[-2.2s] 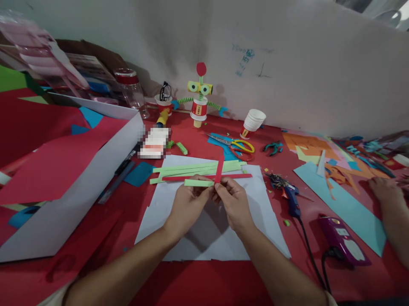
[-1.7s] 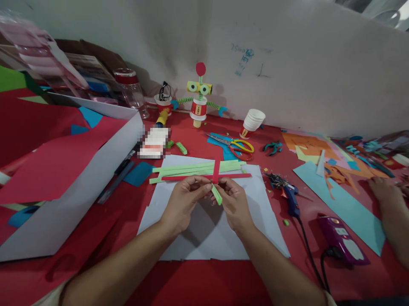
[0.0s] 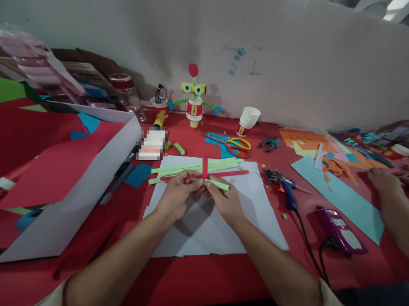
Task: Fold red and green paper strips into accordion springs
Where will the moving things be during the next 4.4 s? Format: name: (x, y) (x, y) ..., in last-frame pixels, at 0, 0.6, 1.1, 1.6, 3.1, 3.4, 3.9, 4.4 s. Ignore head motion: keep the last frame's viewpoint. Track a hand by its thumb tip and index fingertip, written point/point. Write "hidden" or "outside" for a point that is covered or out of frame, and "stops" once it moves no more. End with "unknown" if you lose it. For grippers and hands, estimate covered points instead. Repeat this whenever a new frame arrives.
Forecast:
red and green folded paper spring: (207, 180) (204, 178) (208, 180) (209, 180) (197, 177) (204, 181) (210, 187) (206, 178)
left hand: (207, 179)/(200, 176) (204, 179)/(202, 174) (206, 180)/(208, 182) (207, 183)/(204, 181) (199, 174)/(195, 173) (206, 181)/(203, 177) (209, 191)/(210, 186) (208, 181)/(204, 176)
right hand: (207, 181)/(203, 182) (203, 188)/(203, 175) (206, 187)/(205, 188) (207, 186)/(214, 194) (209, 183)/(212, 172) (211, 181)/(211, 174) (220, 174)/(220, 178) (211, 182)/(208, 185)

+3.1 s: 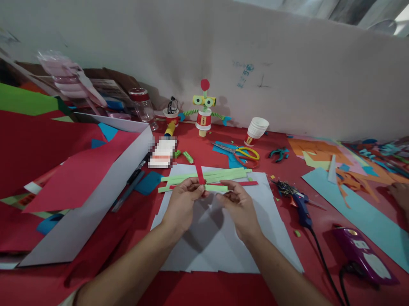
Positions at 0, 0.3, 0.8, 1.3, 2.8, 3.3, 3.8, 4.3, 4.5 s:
red and green folded paper spring: (206, 187) (213, 192) (219, 199) (215, 189) (217, 191) (216, 189) (215, 189) (217, 191) (218, 190)
left hand: (209, 185)/(204, 183) (215, 192)/(212, 187) (218, 202)/(219, 197) (217, 192)/(213, 187) (220, 196)/(220, 196) (217, 194)/(216, 195) (216, 189)/(215, 191) (217, 190)/(218, 190) (219, 191)/(221, 190)
right hand: (218, 194)/(221, 183) (221, 193)/(220, 184) (230, 185)/(229, 189) (220, 193)/(217, 196) (223, 189)/(220, 196) (220, 193)/(217, 192) (217, 196)/(214, 191) (219, 193)/(219, 193) (220, 192)/(221, 194)

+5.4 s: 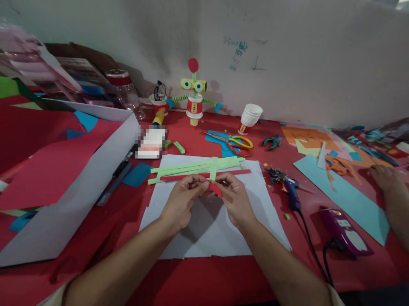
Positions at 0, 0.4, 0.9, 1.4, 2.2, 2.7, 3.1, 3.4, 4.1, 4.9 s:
left hand: (212, 182)/(207, 184) (212, 180)/(204, 179) (210, 178)/(208, 175) (209, 177)/(202, 175) (210, 178)/(203, 177) (211, 181)/(204, 177) (214, 187)/(207, 178) (214, 184)/(204, 177) (210, 183)/(204, 175) (207, 180)/(204, 182)
right hand: (212, 181)/(215, 184) (209, 187)/(211, 183) (214, 180)/(213, 179) (210, 180)/(209, 178) (213, 178)/(210, 184) (212, 180)/(209, 183) (216, 176)/(218, 179) (221, 173)/(220, 179) (211, 187)/(203, 183) (209, 187)/(207, 180)

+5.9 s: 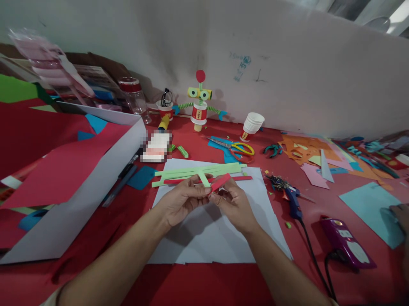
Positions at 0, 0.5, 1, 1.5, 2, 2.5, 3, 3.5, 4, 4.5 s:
left hand: (212, 190)/(212, 179) (214, 190)/(212, 182) (214, 189)/(211, 184) (215, 187)/(206, 185) (216, 187)/(211, 185) (215, 187)/(212, 188) (213, 186)/(212, 188) (213, 189)/(208, 185) (215, 184)/(208, 183) (211, 182)/(209, 179)
right hand: (209, 195)/(208, 191) (209, 195)/(206, 196) (210, 194)/(211, 197) (209, 192)/(210, 190) (216, 185)/(212, 188) (216, 185)/(211, 190) (214, 187)/(212, 187) (216, 186)/(214, 189) (214, 190)/(213, 185) (215, 186)/(216, 185)

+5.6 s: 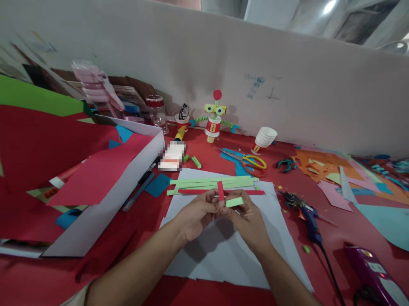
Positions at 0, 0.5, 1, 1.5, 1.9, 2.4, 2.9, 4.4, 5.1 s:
left hand: (228, 207)/(227, 194) (228, 210)/(226, 198) (228, 210)/(222, 198) (228, 213)/(221, 202) (224, 203)/(214, 198) (227, 201)/(224, 195) (225, 197)/(219, 198) (228, 201)/(227, 202) (227, 202)/(226, 197)
right hand: (222, 208)/(221, 204) (222, 211)/(220, 213) (223, 211)/(222, 215) (223, 211)/(219, 212) (221, 204)/(220, 200) (228, 197)/(222, 199) (226, 201)/(222, 195) (227, 200)/(226, 203) (228, 200)/(229, 202)

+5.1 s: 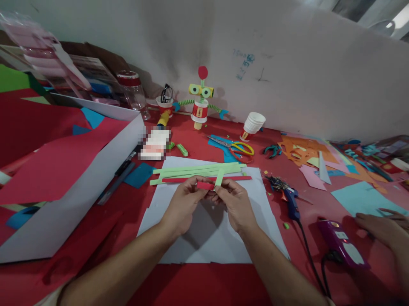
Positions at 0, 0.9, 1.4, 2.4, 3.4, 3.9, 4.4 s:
left hand: (213, 189)/(213, 184) (213, 185)/(208, 183) (212, 183)/(205, 180) (218, 188)/(217, 181) (209, 192)/(214, 198) (209, 191)/(215, 198) (208, 180)/(208, 182)
right hand: (215, 187)/(216, 189) (214, 190)/(207, 184) (213, 187)/(211, 181) (214, 187)/(212, 181) (206, 198)/(204, 176) (207, 196)/(205, 179) (209, 193)/(214, 176)

